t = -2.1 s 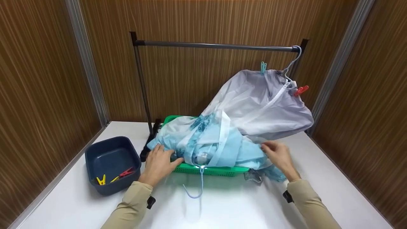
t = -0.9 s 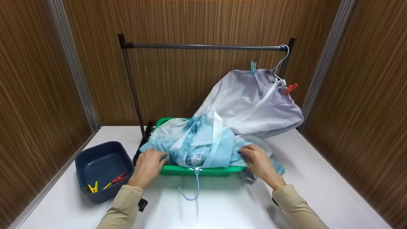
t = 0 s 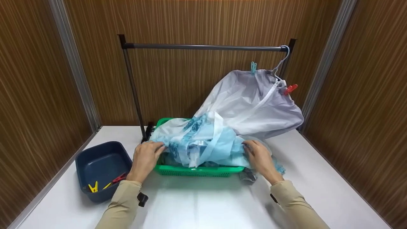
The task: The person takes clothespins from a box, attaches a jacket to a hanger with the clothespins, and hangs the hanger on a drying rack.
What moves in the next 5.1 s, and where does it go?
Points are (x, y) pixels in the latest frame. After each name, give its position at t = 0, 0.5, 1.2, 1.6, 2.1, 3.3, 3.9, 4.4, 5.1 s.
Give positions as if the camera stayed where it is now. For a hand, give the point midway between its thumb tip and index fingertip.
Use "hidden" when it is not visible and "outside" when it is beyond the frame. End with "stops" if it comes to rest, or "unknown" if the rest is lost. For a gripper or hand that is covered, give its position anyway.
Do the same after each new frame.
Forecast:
light blue jacket: (205, 144) (206, 143) (209, 138) (208, 136) (208, 138) (208, 130) stops
blue wire hanger: (198, 144) (199, 116) (202, 107) (199, 101) (202, 104) (205, 93) (205, 96) (207, 99) (207, 99)
left hand: (169, 145) (171, 131) (172, 123) (171, 118) (170, 117) (159, 115) (160, 116) (161, 117) (154, 117)
right hand: (246, 144) (242, 133) (248, 118) (242, 117) (244, 122) (262, 116) (260, 120) stops

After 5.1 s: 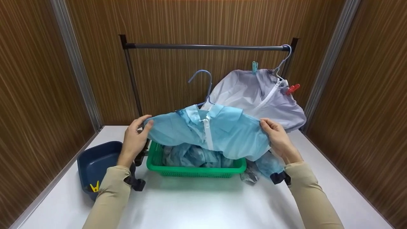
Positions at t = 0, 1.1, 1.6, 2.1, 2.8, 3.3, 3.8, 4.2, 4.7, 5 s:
red clothespin: (118, 179) (118, 179) (118, 179) (118, 179) (121, 176) (122, 175) (119, 167) (117, 161) (115, 153) (118, 145)
left hand: (155, 117) (130, 143) (120, 163) (125, 172) (122, 172) (124, 170) (128, 171) (126, 167) (122, 154) (125, 143)

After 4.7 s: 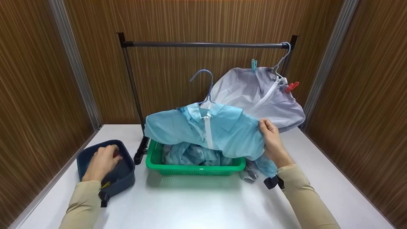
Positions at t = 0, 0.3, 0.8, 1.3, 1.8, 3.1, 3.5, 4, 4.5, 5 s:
blue wire hanger: (209, 98) (208, 98) (208, 98) (208, 98) (208, 98) (208, 97) (207, 94) (205, 98) (203, 99) (201, 102)
red clothespin: (116, 153) (119, 145) (132, 132) (148, 126) (166, 119) (209, 107) (223, 106) (234, 108) stops
left hand: (124, 153) (127, 143) (138, 129) (152, 125) (170, 118) (213, 108) (226, 107) (236, 107) stops

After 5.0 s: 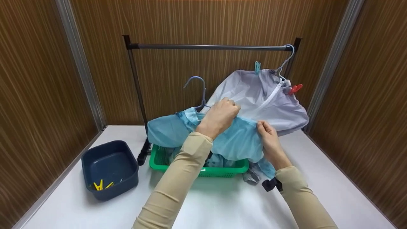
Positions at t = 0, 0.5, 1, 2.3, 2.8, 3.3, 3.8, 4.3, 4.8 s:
blue wire hanger: (203, 103) (207, 100) stops
left hand: (238, 111) (236, 108) (225, 112) (170, 134) (153, 134) (137, 141) (122, 163) unknown

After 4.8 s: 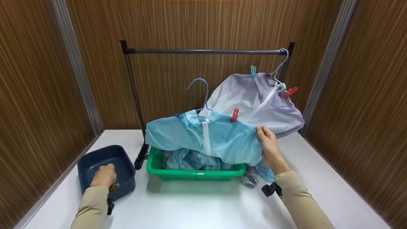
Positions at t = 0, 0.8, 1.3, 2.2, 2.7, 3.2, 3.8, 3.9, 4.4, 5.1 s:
yellow clothespin: hidden hidden hidden (117, 155) (117, 141) (128, 133) (140, 125) (142, 123) (151, 117) (170, 108)

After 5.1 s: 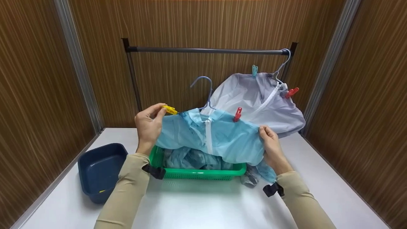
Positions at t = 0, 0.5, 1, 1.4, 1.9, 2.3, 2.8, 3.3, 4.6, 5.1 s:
light blue jacket: (209, 138) (209, 138) (209, 139) (209, 139) (210, 138) (212, 137) (211, 137) (212, 137) (222, 125) (229, 120)
blue wire hanger: (209, 104) (209, 104) (207, 105) (206, 106) (209, 104) (210, 104) (211, 100) (210, 101) (238, 82) (253, 75)
red clothespin: (238, 114) (238, 114) (237, 114) (237, 115) (238, 114) (240, 113) (239, 113) (240, 112) (262, 102) (272, 99)
yellow clothespin: (170, 110) (175, 112) (178, 115) (179, 116) (179, 112) (180, 112) (179, 107) (179, 109) (207, 83) (222, 74)
left hand: (170, 105) (176, 107) (180, 109) (182, 110) (179, 111) (173, 120) (173, 115) (173, 113) (172, 155) (173, 167)
right hand: (262, 127) (262, 127) (262, 127) (262, 127) (263, 127) (263, 126) (260, 126) (263, 125) (280, 119) (289, 118)

